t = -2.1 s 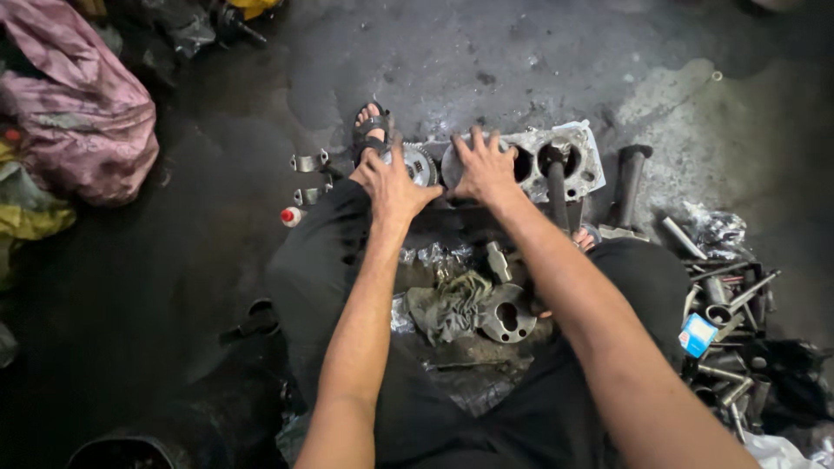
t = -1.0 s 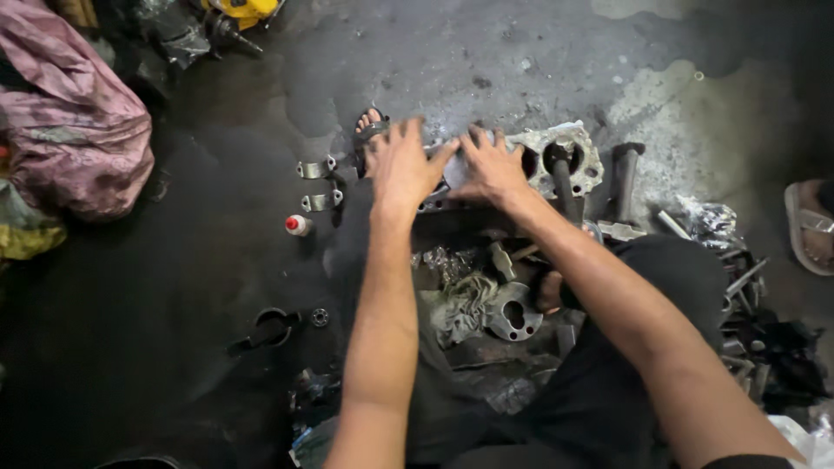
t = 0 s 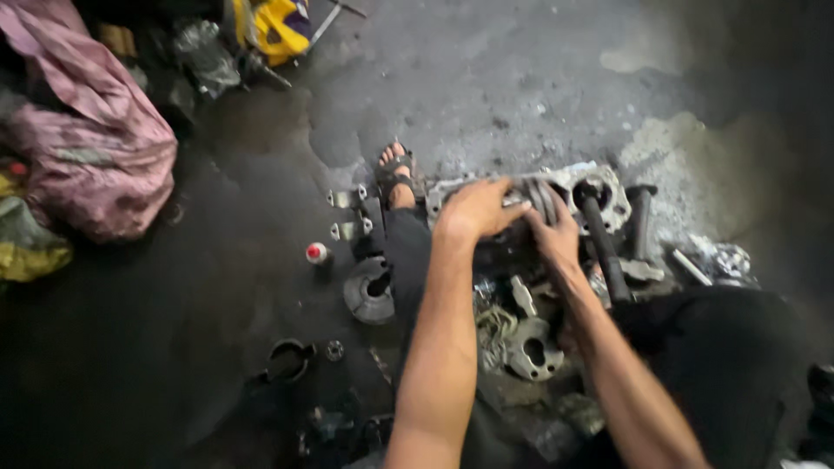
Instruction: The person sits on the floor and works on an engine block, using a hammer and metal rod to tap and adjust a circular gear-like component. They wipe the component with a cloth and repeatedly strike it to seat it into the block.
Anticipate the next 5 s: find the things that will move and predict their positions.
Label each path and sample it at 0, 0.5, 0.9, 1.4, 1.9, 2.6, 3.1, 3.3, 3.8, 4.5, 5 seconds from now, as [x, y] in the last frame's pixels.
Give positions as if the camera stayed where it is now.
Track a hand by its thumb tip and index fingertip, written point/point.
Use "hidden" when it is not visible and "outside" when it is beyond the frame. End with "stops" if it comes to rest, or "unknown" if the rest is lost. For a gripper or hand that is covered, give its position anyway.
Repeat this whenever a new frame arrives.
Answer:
round notched metal clutch drum: [537, 205] [526, 243] [517, 213] [517, 210] [517, 210] [518, 202] stops
heavy hammer with dark metal handle: [602, 245] [602, 245] [602, 245] [606, 244] [584, 234] [616, 225] [575, 243] [559, 243] [538, 253] [538, 248] [547, 240]
left hand: [527, 209]/[508, 187] [512, 208]/[499, 189] [505, 207]/[491, 190] [491, 229]/[483, 190] [495, 265]/[452, 209] [507, 242]/[462, 196] [533, 241]/[475, 199] [543, 259]/[479, 225] [501, 245]/[470, 179] [518, 240]/[482, 183] [524, 237]/[482, 182]
right hand: [528, 210]/[541, 186] [562, 253]/[543, 227] [549, 228]/[526, 215] [613, 204]/[605, 203] [563, 237]/[598, 223] [597, 229]/[605, 218] [555, 248]/[567, 226] [546, 252]/[553, 231] [526, 262]/[529, 254] [523, 246]/[540, 251] [534, 240]/[544, 242]

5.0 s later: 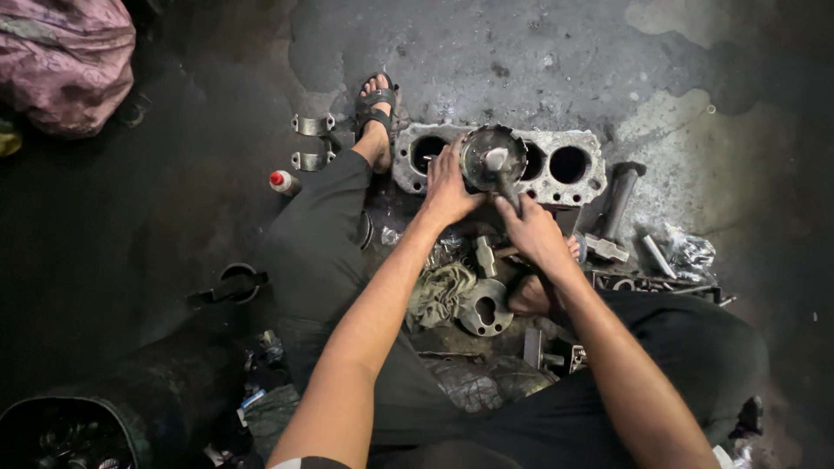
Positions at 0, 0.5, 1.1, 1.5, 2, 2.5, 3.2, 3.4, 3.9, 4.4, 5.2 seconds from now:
heavy hammer with dark metal handle: [513, 203] [521, 193] [527, 185] [538, 182] [540, 181] [539, 181] [504, 208] [514, 195] [523, 194] [539, 197] [515, 199]
left hand: [494, 197]/[460, 130] [502, 197]/[460, 129] [501, 197]/[457, 130] [505, 196]/[457, 132] [505, 196]/[458, 132] [504, 195]/[459, 132] [500, 196]/[459, 131] [503, 197]/[461, 132] [505, 196]/[459, 132] [454, 221]/[442, 208] [484, 195]/[476, 120]
right hand: [501, 201]/[513, 206] [505, 189]/[513, 194] [507, 188]/[515, 180] [520, 187]/[527, 180] [519, 192]/[530, 181] [521, 190]/[530, 182] [492, 203]/[511, 196] [500, 194]/[513, 194] [509, 192]/[522, 199] [522, 190]/[526, 208] [502, 200]/[513, 204]

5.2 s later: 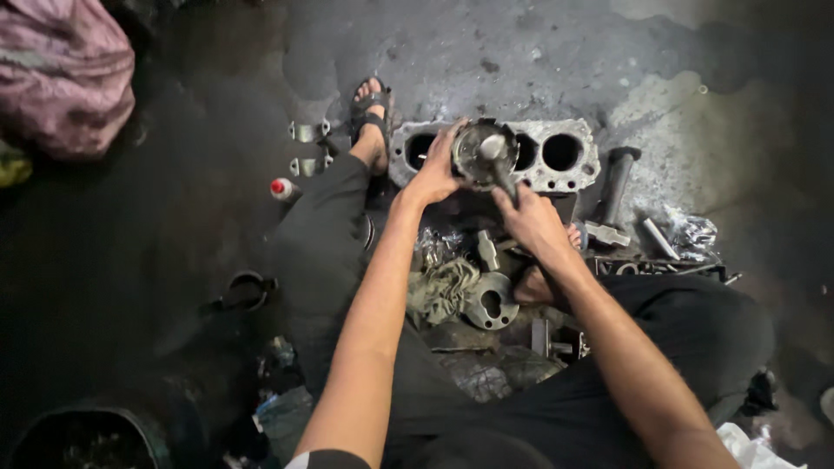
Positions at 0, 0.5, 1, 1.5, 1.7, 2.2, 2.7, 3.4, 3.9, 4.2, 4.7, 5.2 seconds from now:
heavy hammer with dark metal handle: [509, 190] [501, 193] [519, 182] [511, 180] [532, 167] [537, 168] [539, 169] [495, 197] [513, 185] [505, 189] [502, 194] [502, 186]
left hand: [480, 188]/[466, 116] [474, 186]/[471, 115] [500, 186]/[460, 117] [501, 189]/[463, 117] [501, 193]/[462, 121] [502, 194]/[461, 122] [499, 193]/[460, 124] [497, 194]/[465, 121] [498, 181]/[444, 133] [502, 180]/[457, 121] [494, 188]/[462, 120] [501, 189]/[460, 123]
right hand: [496, 191]/[509, 195] [489, 195]/[508, 202] [507, 177]/[509, 181] [500, 181]/[504, 188] [509, 178]/[517, 179] [512, 178]/[519, 172] [516, 179]/[522, 178] [487, 197]/[505, 197] [500, 187]/[510, 190] [494, 196]/[508, 193] [491, 199]/[506, 205] [491, 192]/[498, 184]

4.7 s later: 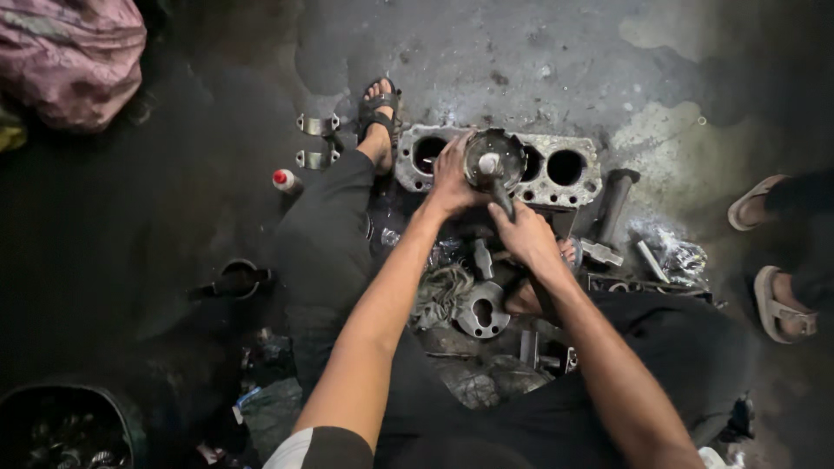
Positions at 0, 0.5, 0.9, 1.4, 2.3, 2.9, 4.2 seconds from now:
heavy hammer with dark metal handle: [504, 203] [505, 195] [548, 180] [541, 176] [500, 203] [523, 197] [533, 186]
left hand: [497, 197]/[471, 126] [503, 198]/[468, 130] [508, 199]/[470, 133] [507, 199]/[468, 133] [503, 195]/[471, 126] [502, 196]/[452, 130] [504, 201]/[469, 131]
right hand: [494, 206]/[507, 214] [495, 199]/[502, 193] [523, 191]/[526, 203] [522, 186]/[523, 178] [490, 209]/[505, 205] [511, 193]/[519, 202] [511, 193]/[518, 185]

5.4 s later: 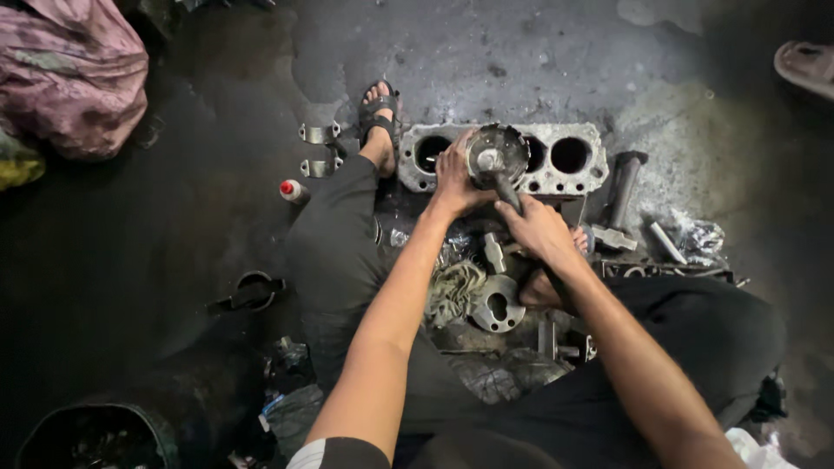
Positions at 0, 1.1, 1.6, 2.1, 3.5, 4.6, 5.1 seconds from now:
round notched metal clutch drum: [498, 155] [499, 157] [500, 158] [493, 160] [486, 156] [463, 157] [462, 158]
heavy hammer with dark metal handle: [509, 198] [518, 192] [521, 190] [527, 184] [566, 201] [642, 166] [642, 166]
left hand: [505, 194]/[474, 124] [507, 194]/[470, 124] [510, 198]/[471, 127] [510, 196]/[470, 126] [506, 192]/[467, 122] [477, 182]/[443, 123] unknown
right hand: [499, 202]/[517, 205] [509, 197]/[519, 190] [511, 197]/[521, 185] [511, 190]/[518, 186] [550, 217]/[574, 186] [479, 228]/[485, 213] [458, 215]/[455, 199]

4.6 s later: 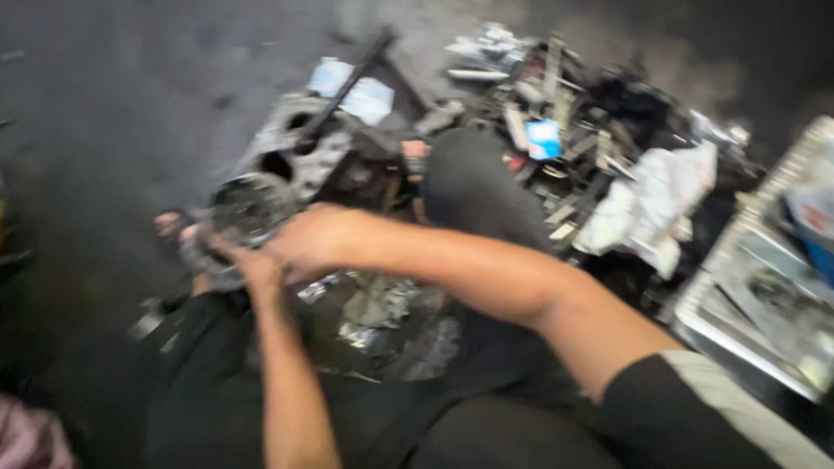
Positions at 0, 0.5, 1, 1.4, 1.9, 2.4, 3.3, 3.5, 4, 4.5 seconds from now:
short metal rod punch: hidden hidden hidden hidden hidden hidden hidden [588, 152] [211, 155] [115, 233]
right hand: [288, 277]/[286, 256] [268, 281]/[259, 269] [256, 261]/[225, 259] [494, 110]/[497, 103] [528, 217]/[536, 207] [609, 166]/[628, 160] [603, 155]/[602, 157] [580, 130]/[570, 132] [321, 150]/[309, 139] [335, 110]/[322, 89]

